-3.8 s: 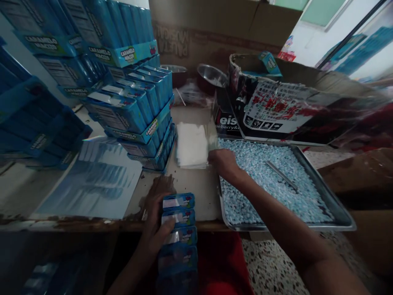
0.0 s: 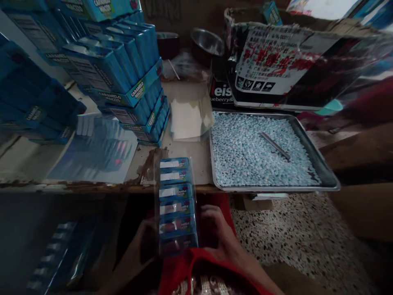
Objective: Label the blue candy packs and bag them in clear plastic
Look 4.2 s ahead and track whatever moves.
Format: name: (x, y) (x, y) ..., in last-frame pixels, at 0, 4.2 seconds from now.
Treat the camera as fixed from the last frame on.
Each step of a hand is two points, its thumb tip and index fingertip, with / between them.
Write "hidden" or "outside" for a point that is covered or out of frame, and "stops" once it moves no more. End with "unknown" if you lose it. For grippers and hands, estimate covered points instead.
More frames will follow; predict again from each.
tray of blue candy packs: (176, 205) (228, 168)
clear plastic bag: (176, 197) (227, 169)
left hand: (165, 248)/(162, 225) (35, 227)/(68, 206)
right hand: (198, 244)/(200, 223) outside/(5, 43)

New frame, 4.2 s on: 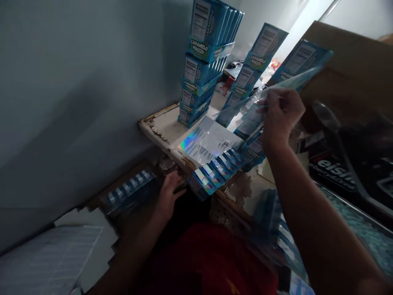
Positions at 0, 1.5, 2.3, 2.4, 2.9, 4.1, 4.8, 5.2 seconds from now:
clear plastic bag: (270, 97) (220, 142) (224, 149) (225, 147) (227, 139) (226, 148) (226, 140) (224, 142)
left hand: (181, 176)/(179, 170) (197, 148)/(196, 147) (210, 156)/(212, 159) (210, 156)/(211, 159) (212, 145)/(212, 150) (204, 159)/(201, 162) (206, 159)/(209, 157) (204, 160)/(210, 160)
right hand: (273, 90)/(264, 87) (212, 153)/(212, 154) (231, 173)/(230, 174) (231, 175)/(229, 176) (238, 159)/(234, 161) (232, 178)/(233, 173) (242, 166)/(233, 161) (260, 127)/(260, 117)

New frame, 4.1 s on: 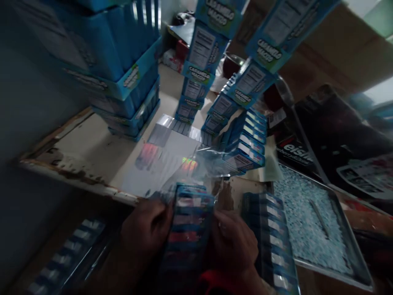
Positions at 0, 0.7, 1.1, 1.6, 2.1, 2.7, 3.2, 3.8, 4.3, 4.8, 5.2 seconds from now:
tray of blue candy packs: (187, 234) (187, 221) (191, 218) (189, 218) (189, 217) (188, 222) (188, 222) (188, 222) (188, 222) (188, 222) (186, 230)
clear plastic bag: (196, 172) (194, 161) (192, 161) (190, 159) (192, 158) (197, 158) (191, 155) (190, 159) (193, 157) (195, 160) (199, 163)
left hand: (170, 204)/(166, 207) (172, 200)/(176, 191) (170, 200)/(179, 192) (172, 197)/(177, 191) (174, 196)/(177, 191) (176, 176)/(176, 180) (172, 170)/(175, 168) (174, 169)/(174, 171) (171, 173)/(171, 175) (169, 186)/(174, 181) (173, 184)/(172, 187)
right hand: (213, 220)/(213, 216) (224, 207)/(211, 202) (238, 145)/(236, 124) (224, 151)/(228, 121) (216, 202)/(220, 187) (232, 192)/(226, 172) (221, 150)/(225, 141) (207, 168)/(200, 164) (205, 186)/(204, 180) (215, 190)/(214, 188) (219, 194)/(216, 202)

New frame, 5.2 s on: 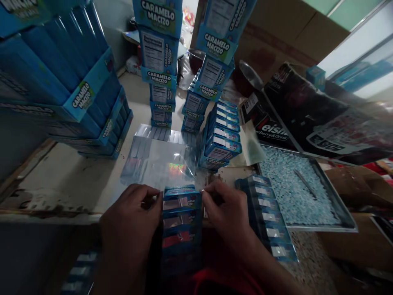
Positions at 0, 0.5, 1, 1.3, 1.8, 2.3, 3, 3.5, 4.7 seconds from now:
tray of blue candy packs: (181, 234) (179, 231) (180, 234) (178, 229) (191, 243) (192, 238) (188, 248) (185, 229) (182, 196)
clear plastic bag: (180, 166) (176, 168) (177, 171) (179, 180) (193, 227) (194, 231) (193, 247) (187, 226) (183, 198)
right hand: (205, 190)/(203, 198) (205, 207)/(200, 203) (201, 205)/(196, 205) (202, 206)/(197, 210) (225, 270)/(229, 277) (226, 258)/(222, 261) outside (216, 231)/(213, 235) (201, 234)/(204, 219)

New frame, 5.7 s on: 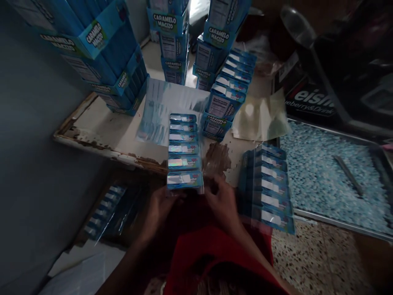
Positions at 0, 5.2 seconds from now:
tray of blue candy packs: (184, 152) (192, 132)
clear plastic bag: (184, 154) (192, 135)
left hand: (183, 193)/(185, 194) (177, 168)/(155, 150)
right hand: (206, 184)/(204, 178) outside

